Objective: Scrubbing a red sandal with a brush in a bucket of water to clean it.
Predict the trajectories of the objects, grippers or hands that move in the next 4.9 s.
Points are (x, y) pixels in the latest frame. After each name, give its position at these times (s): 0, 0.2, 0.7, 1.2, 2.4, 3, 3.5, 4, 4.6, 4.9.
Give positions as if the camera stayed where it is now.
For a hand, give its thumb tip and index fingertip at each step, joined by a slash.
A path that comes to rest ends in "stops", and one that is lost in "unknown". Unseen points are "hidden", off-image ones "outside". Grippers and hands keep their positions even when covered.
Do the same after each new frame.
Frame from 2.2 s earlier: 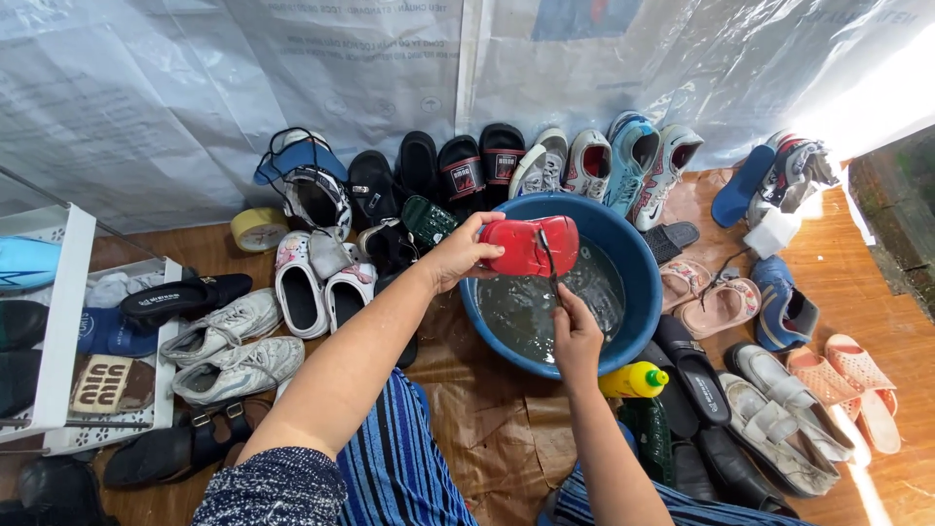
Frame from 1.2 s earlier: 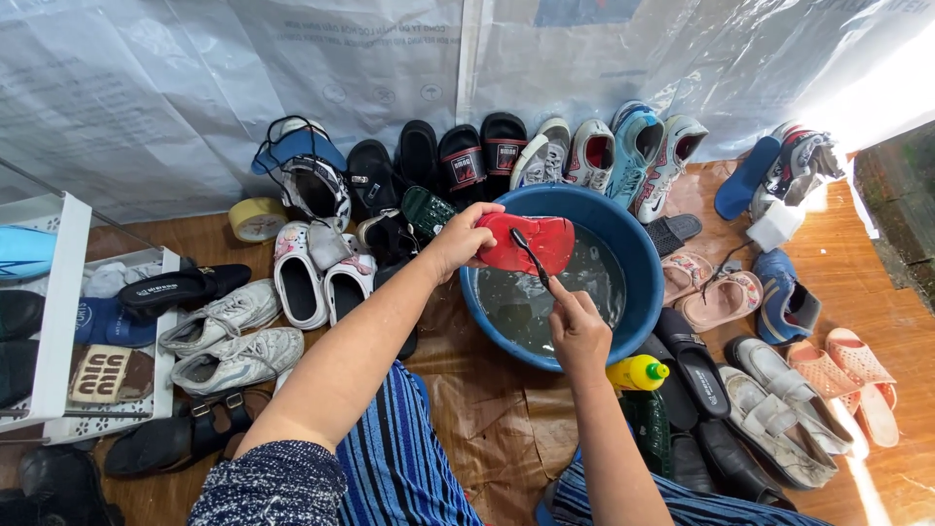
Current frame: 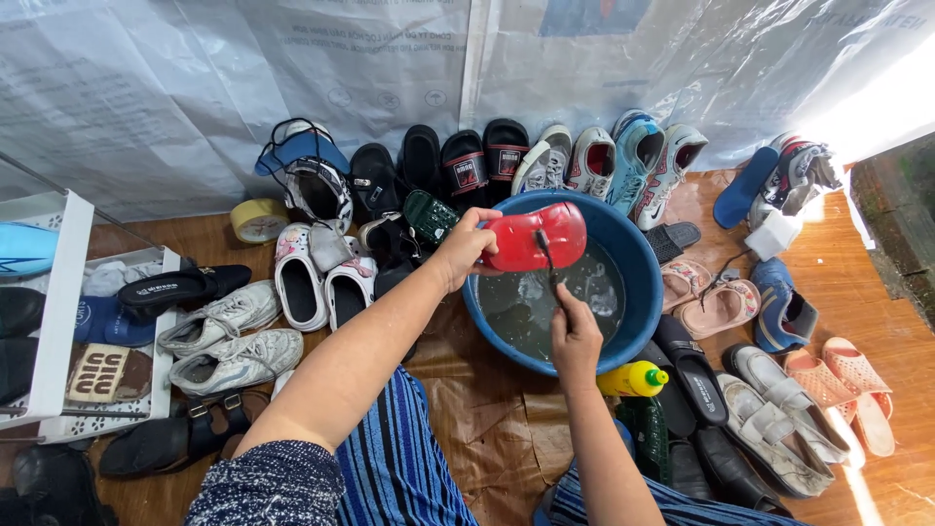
red sandal: (533, 240) (538, 246) (537, 238) (528, 237) (521, 214) (519, 221) (527, 235) (526, 229) (528, 255) (528, 237)
black scrubbing brush: (551, 266) (559, 262) (558, 261) (554, 268) (558, 282) (563, 298) (555, 258) (564, 263) (559, 266) (545, 266)
left hand: (494, 246)/(498, 215) (497, 253)/(505, 220) (494, 254)/(503, 220) (489, 253)/(495, 221) (475, 232)/(480, 198) (479, 234)/(479, 203) (487, 239)/(485, 215) (487, 237)/(483, 213) (495, 255)/(497, 231) (497, 246)/(504, 214)
right hand: (559, 312)/(557, 287) (565, 309)/(564, 285) (563, 308)/(562, 285) (563, 312)/(561, 285) (585, 315)/(574, 297) (584, 323)/(572, 312) (578, 300)/(570, 277) (587, 300)/(581, 279) (572, 303)/(569, 282) (560, 306)/(556, 284)

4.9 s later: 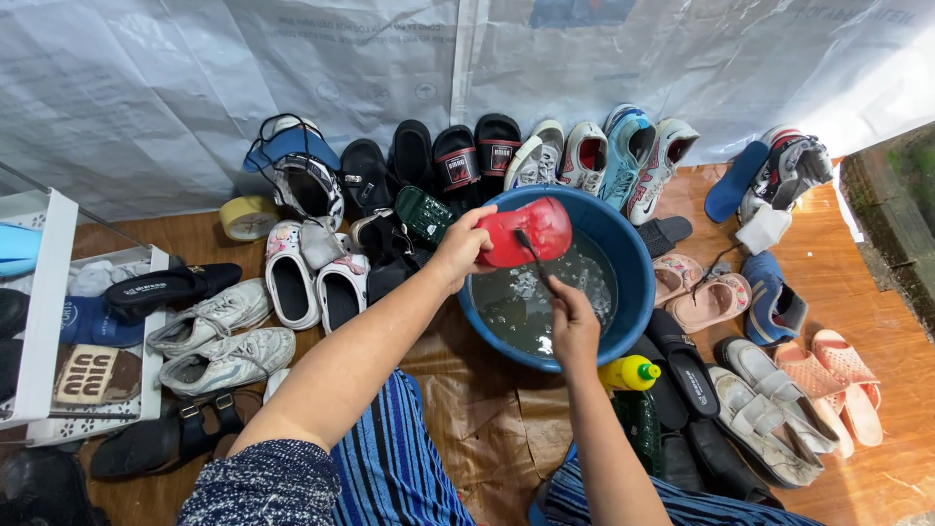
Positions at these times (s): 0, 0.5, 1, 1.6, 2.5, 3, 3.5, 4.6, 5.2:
red sandal: (522, 234) (514, 227) (515, 236) (521, 247) (528, 257) (516, 232) (510, 233) (504, 240) (502, 232)
black scrubbing brush: (538, 263) (524, 271) (510, 274) (563, 266) (590, 273) (564, 270) (570, 269) (571, 276) (564, 289)
left hand: (490, 243)/(497, 210) (481, 231)/(484, 208) (485, 232)/(490, 215) (488, 240)/(500, 224) (487, 246)/(505, 230) (476, 229)/(486, 211) (465, 223)/(474, 206) (456, 217)/(462, 214) (481, 251)/(477, 215)
right hand: (553, 303)/(549, 281) (544, 308)/(537, 289) (537, 309)/(528, 289) (574, 308)/(572, 286) (594, 311)/(595, 288) (574, 309)/(572, 287) (582, 309)/(579, 285) (579, 310)/(578, 289) (583, 322)/(576, 301)

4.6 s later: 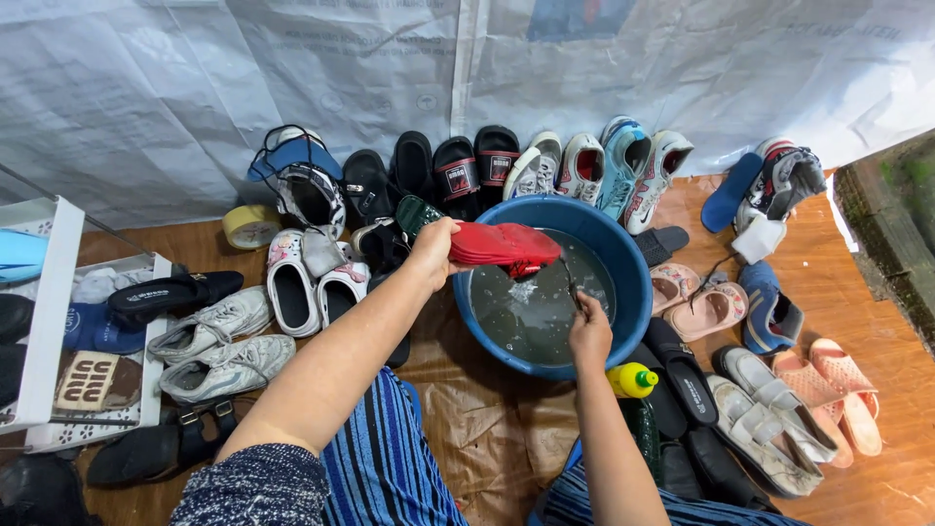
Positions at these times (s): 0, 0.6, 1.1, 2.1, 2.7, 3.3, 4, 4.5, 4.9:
red sandal: (503, 245) (500, 237) (517, 240) (504, 279) (510, 270) (539, 294) (595, 275) (618, 265) (620, 268)
black scrubbing brush: (570, 281) (563, 293) (565, 270) (527, 281) (553, 285) (533, 279) (514, 251) (522, 287) (533, 278)
left hand: (455, 222)/(461, 220) (481, 256)/(476, 221) (492, 269)/(489, 221) (502, 274)/(496, 253) (507, 274)/(503, 255) (523, 289)/(541, 274) (515, 236)/(521, 220) (517, 303)/(516, 310) (520, 303)/(519, 297)
right hand: (578, 314)/(576, 293) (582, 325)/(574, 305) (581, 311)/(575, 287) (551, 317)/(541, 292) (565, 317)/(562, 292) (553, 293)/(578, 260) (607, 284)/(613, 258) (634, 270)/(645, 247) (629, 265)/(640, 249)

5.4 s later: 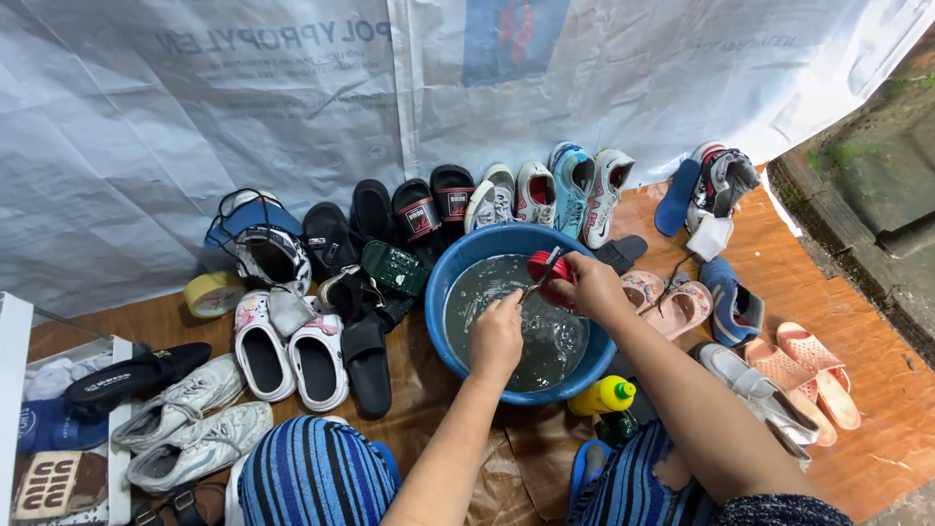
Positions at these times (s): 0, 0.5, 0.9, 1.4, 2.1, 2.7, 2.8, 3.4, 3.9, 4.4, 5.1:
red sandal: (552, 276) (545, 282) (545, 273) (545, 264) (562, 260) (568, 260) (571, 258) (571, 263) (574, 251) (568, 256) (564, 269)
black scrubbing brush: (538, 279) (526, 295) (525, 293) (515, 284) (496, 285) (497, 284) (502, 281) (496, 292) (509, 291) (510, 299) (531, 294)
left hand: (515, 308)/(520, 291) (521, 315)/(521, 305) (518, 314)/(521, 306) (507, 311)/(509, 303) (492, 311)/(494, 304) (490, 311)/(494, 307) (497, 309)/(498, 304) (492, 317)/(493, 315) (515, 326)/(510, 314) (508, 324)/(511, 318) (523, 319)/(523, 306)
right hand: (554, 287)/(563, 267) (549, 290)/(556, 272) (559, 290)/(562, 268) (567, 288)/(570, 263) (598, 275)/(601, 256) (612, 276)/(618, 260) (614, 274)/(621, 259) (617, 260)/(625, 248) (621, 241)/(629, 241) (612, 243)/(620, 247) (602, 250)/(610, 254)

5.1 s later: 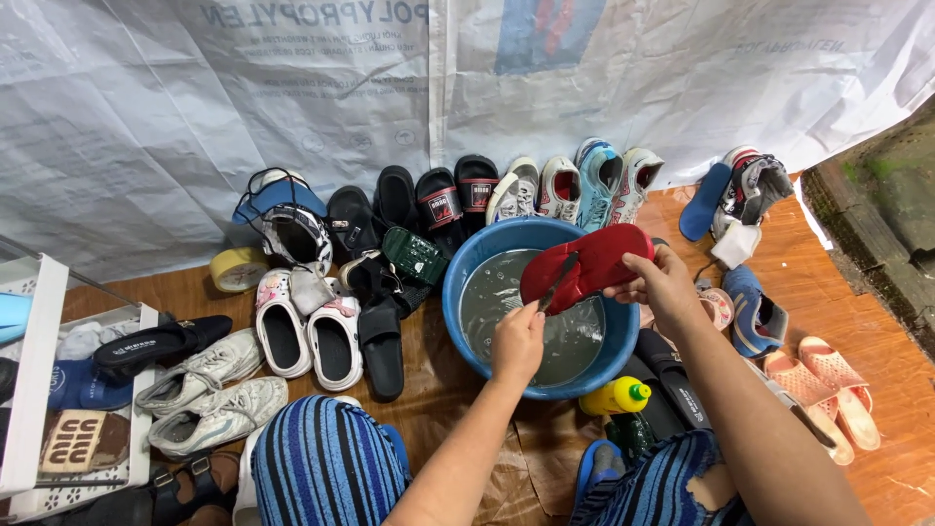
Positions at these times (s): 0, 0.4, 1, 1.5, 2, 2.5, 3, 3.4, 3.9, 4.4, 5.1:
red sandal: (587, 267) (586, 268) (605, 256) (597, 264) (605, 257) (590, 264) (588, 265) (595, 265) (591, 271) (616, 263) (607, 272)
black scrubbing brush: (552, 291) (555, 289) (533, 292) (532, 290) (529, 296) (532, 306) (523, 298) (568, 293) (555, 294) (514, 328) (572, 282)
left hand: (543, 316)/(543, 303) (541, 313)/(539, 301) (525, 320)/(522, 311) (524, 317)/(522, 307) (520, 323)/(519, 317) (531, 325)/(533, 323) (520, 322)/(524, 319) (553, 326)/(554, 305) (543, 323)/(545, 320) (498, 340)/(497, 343) (551, 309)/(555, 293)
right hand: (628, 251)/(636, 255) (628, 254)/(634, 259) (652, 246)/(661, 242) (643, 250)/(650, 244) (655, 245)/(663, 240) (644, 267)/(654, 255) (644, 270)/(646, 270) (646, 265)/(650, 272) (636, 273)/(644, 279) (666, 269)/(672, 274) (651, 275)/(659, 282)

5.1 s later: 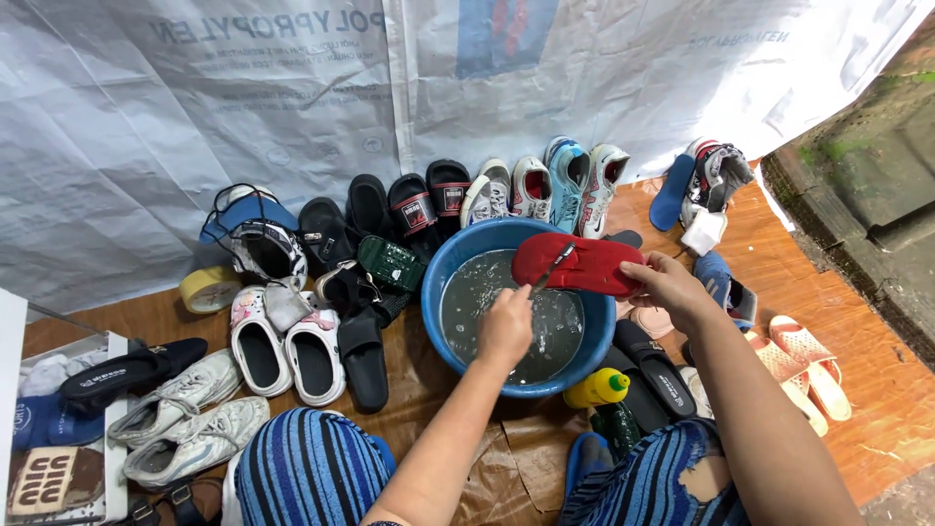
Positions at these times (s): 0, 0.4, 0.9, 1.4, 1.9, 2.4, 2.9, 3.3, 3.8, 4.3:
red sandal: (579, 264) (573, 269) (578, 263) (587, 253) (587, 255) (582, 254) (571, 261) (557, 274) (563, 273) (572, 255)
black scrubbing brush: (545, 276) (540, 276) (537, 280) (545, 283) (550, 282) (563, 288) (566, 283) (576, 285) stops
left hand: (526, 304)/(529, 288) (524, 305)/(525, 292) (522, 308)/(524, 295) (532, 314)/(534, 300) (535, 317)/(538, 303) (546, 320)/(548, 305) (545, 317)/(552, 302) (559, 323)/(563, 305) (553, 319)/(558, 303) (558, 324)/(563, 305)
right hand: (620, 264)/(629, 270) (618, 268)/(627, 272) (622, 264)/(630, 269) (634, 254)/(641, 262) (632, 253)/(640, 261) (626, 250)/(634, 260) (621, 245)/(619, 259) (604, 252)/(600, 264) (602, 254)/(603, 263) (623, 249)/(627, 257)

